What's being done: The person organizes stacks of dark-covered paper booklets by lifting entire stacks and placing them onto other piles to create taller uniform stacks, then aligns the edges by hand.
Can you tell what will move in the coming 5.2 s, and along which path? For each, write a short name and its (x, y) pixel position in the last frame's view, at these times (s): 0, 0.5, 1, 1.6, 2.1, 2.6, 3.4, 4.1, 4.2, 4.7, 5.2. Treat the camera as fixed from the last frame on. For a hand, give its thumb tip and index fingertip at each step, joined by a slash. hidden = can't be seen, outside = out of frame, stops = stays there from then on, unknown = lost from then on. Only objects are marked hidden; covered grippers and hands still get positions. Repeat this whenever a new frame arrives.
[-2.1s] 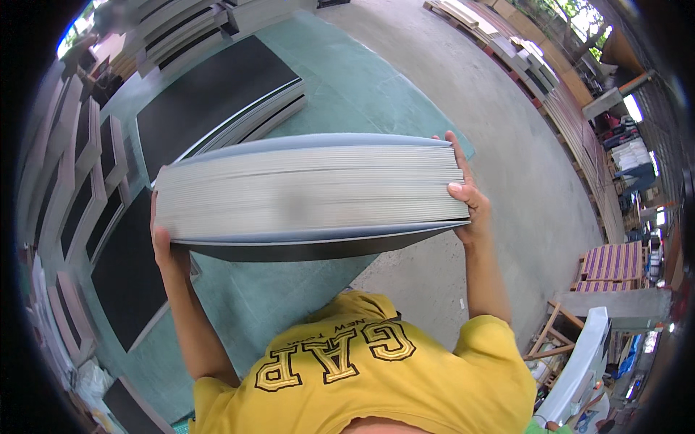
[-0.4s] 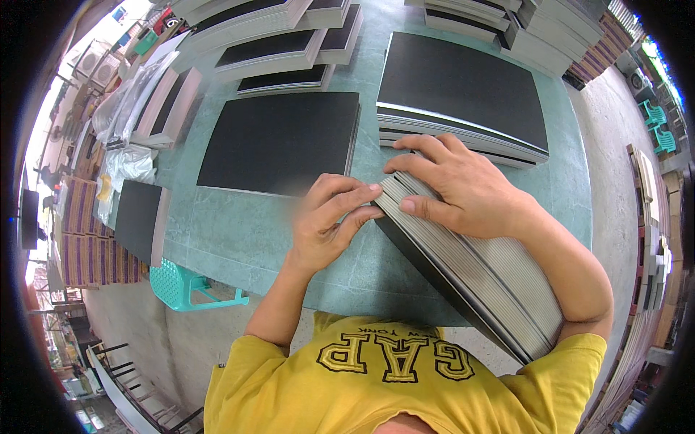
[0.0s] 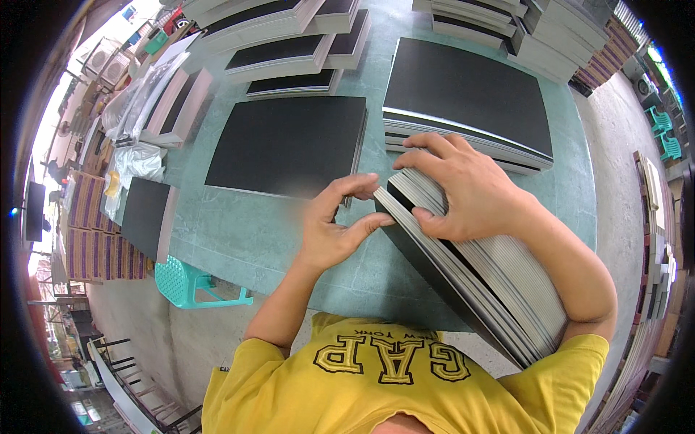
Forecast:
left hand: (383, 223)/(370, 180) (390, 219)/(371, 179) (406, 224)/(393, 173) (403, 228)/(390, 175) (404, 225)/(381, 162) (403, 206)/(384, 182) (407, 200)/(398, 164) (408, 203)/(399, 166) (408, 203)/(394, 162) (409, 203)/(396, 172) (412, 191)/(412, 148)

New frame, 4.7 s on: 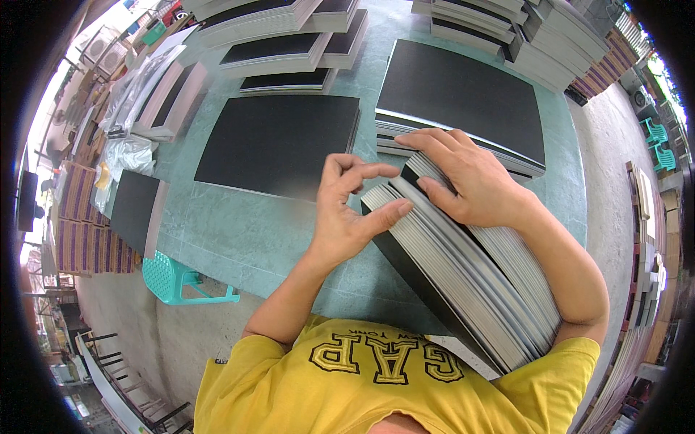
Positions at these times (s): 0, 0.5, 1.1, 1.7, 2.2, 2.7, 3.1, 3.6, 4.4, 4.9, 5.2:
thick stack of black-faced boards: (463, 269) (463, 268) (462, 268) (458, 267) (462, 269) (462, 267) (462, 266) (464, 266) (466, 285) (471, 272) (440, 285)
thin stack of black-faced boards: hidden hidden hidden hidden hidden hidden hidden (517, 222) (499, 199) stops
left hand: (398, 207)/(386, 175) (402, 195)/(404, 152) (394, 191)/(396, 163) (396, 197)/(396, 158) (404, 197)/(400, 161) (404, 195)/(409, 156) (405, 193)/(409, 148) (404, 195)/(400, 155) (379, 184)/(400, 177) (382, 219)/(398, 181) (336, 257)/(361, 205)
right hand: (426, 183)/(407, 140) (426, 184)/(409, 134) (437, 170)/(411, 142) (433, 168)/(414, 129) (430, 176)/(412, 130) (432, 169)/(416, 122) (435, 164)/(416, 122) (452, 163)/(452, 94) (532, 421)/(561, 363) (514, 352)/(536, 331) (513, 359)/(527, 338)

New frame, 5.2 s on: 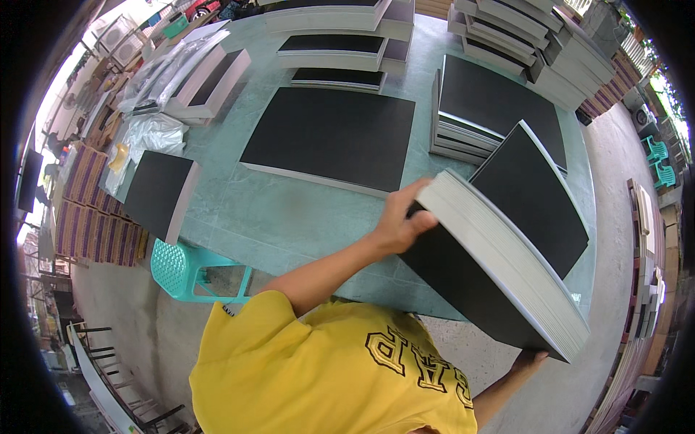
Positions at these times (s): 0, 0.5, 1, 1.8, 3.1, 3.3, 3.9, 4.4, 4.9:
thick stack of black-faced boards: (491, 269) (461, 245) (292, 113) (297, 136) (300, 125) stops
thick stack of black-faced boards: (494, 105) (494, 105) (494, 105) (494, 105) (494, 105) (494, 105) (509, 141) (512, 183) (546, 194)
thin stack of black-faced boards: (538, 195) (538, 195) (538, 195) (538, 195) (522, 125) (500, 123) (503, 136) hidden hidden
left hand: (438, 224)/(440, 187) (397, 181)/(385, 194) (239, 66)/(242, 85) (240, 97)/(237, 117) (483, 86)/(449, 89) (463, 98)/(427, 93) (468, 121)/(444, 134) (465, 185)/(431, 173) (486, 194)/(457, 138)
right hand: (544, 345)/(552, 329) (542, 308)/(544, 302) (376, 92)/(377, 124) (363, 109)/(387, 144) (588, 150)/(581, 152) (555, 141)/(552, 151) (562, 149)/(554, 159) (575, 196)/(563, 194) (624, 255)/(612, 224)

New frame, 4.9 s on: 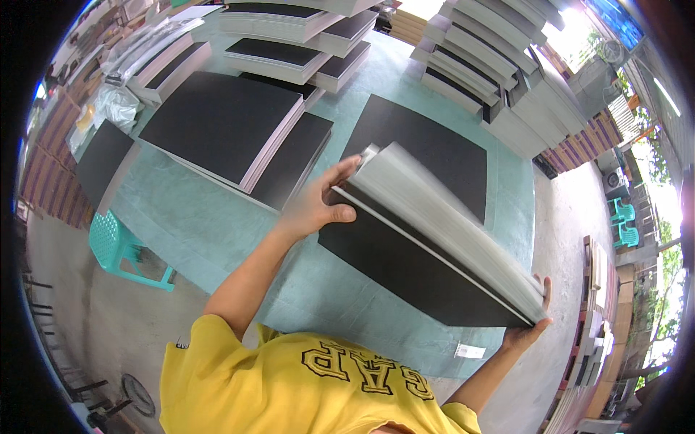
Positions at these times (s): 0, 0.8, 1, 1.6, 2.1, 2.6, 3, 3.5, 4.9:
thick stack of black-faced boards: (432, 241) (395, 290) (393, 289) (384, 293) (383, 279) stops
left hand: (356, 228)/(350, 163) (319, 291)/(331, 178) (324, 287)/(331, 178) (290, 247)/(292, 221) (291, 246)/(296, 225) (292, 248)/(288, 228) (306, 261)/(290, 228) (313, 257)/(304, 215) (314, 258)/(295, 207)
right hand: (547, 322)/(542, 284) (523, 389)/(530, 322) (502, 365)/(530, 268) (308, 256)/(296, 217) (323, 227)/(307, 202) (331, 237)/(312, 209) (322, 237)/(309, 208) (337, 224)/(310, 205) (343, 215)/(310, 202)

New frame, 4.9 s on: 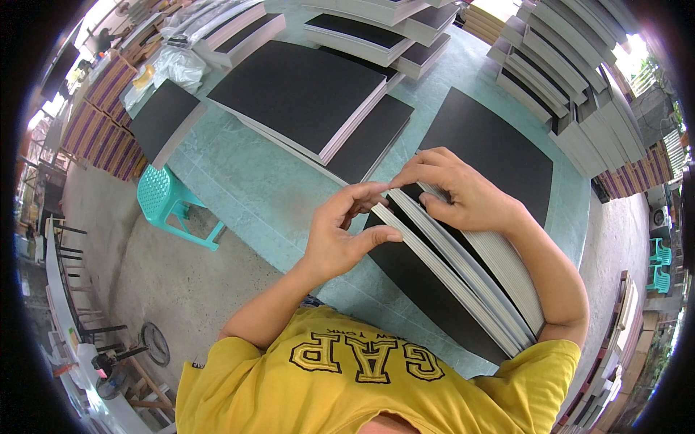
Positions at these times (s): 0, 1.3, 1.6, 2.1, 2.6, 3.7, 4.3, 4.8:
left hand: (394, 240)/(383, 187) (398, 248)/(392, 189) (406, 240)/(402, 181) (410, 239)/(405, 172) (403, 244)/(400, 174) (385, 279)/(369, 184) (385, 276)/(375, 181) (404, 252)/(391, 179)
right hand: (429, 203)/(399, 185) (424, 205)/(416, 200) (433, 201)/(401, 162) (430, 190)/(405, 146) (436, 190)/(404, 151) (414, 218)/(422, 211) (410, 222)/(415, 213) (437, 197)/(404, 140)

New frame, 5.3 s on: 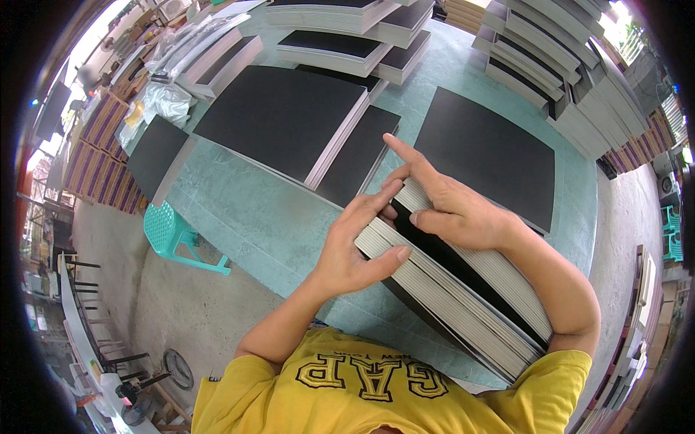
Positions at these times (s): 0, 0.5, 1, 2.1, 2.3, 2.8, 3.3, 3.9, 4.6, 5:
thin stack of black-faced boards: hidden hidden hidden hidden hidden hidden hidden (508, 246) (492, 232) (492, 232)
left hand: (402, 256)/(393, 186) (399, 257)/(391, 194) (394, 260)/(376, 198) (405, 248)/(399, 175) (405, 248)/(399, 179) (403, 247)/(394, 181) (406, 248)/(398, 173) (403, 238)/(395, 182) (354, 263)/(396, 192) (361, 278)/(390, 203)
right hand: (422, 219)/(393, 138) (415, 201)/(389, 151) (420, 196)/(395, 174) (419, 204)/(392, 155) (417, 205)/(391, 154) (424, 188)/(395, 159) (427, 192)/(396, 154) (446, 181)/(427, 137) (521, 385)/(559, 346) (518, 369)/(541, 344)

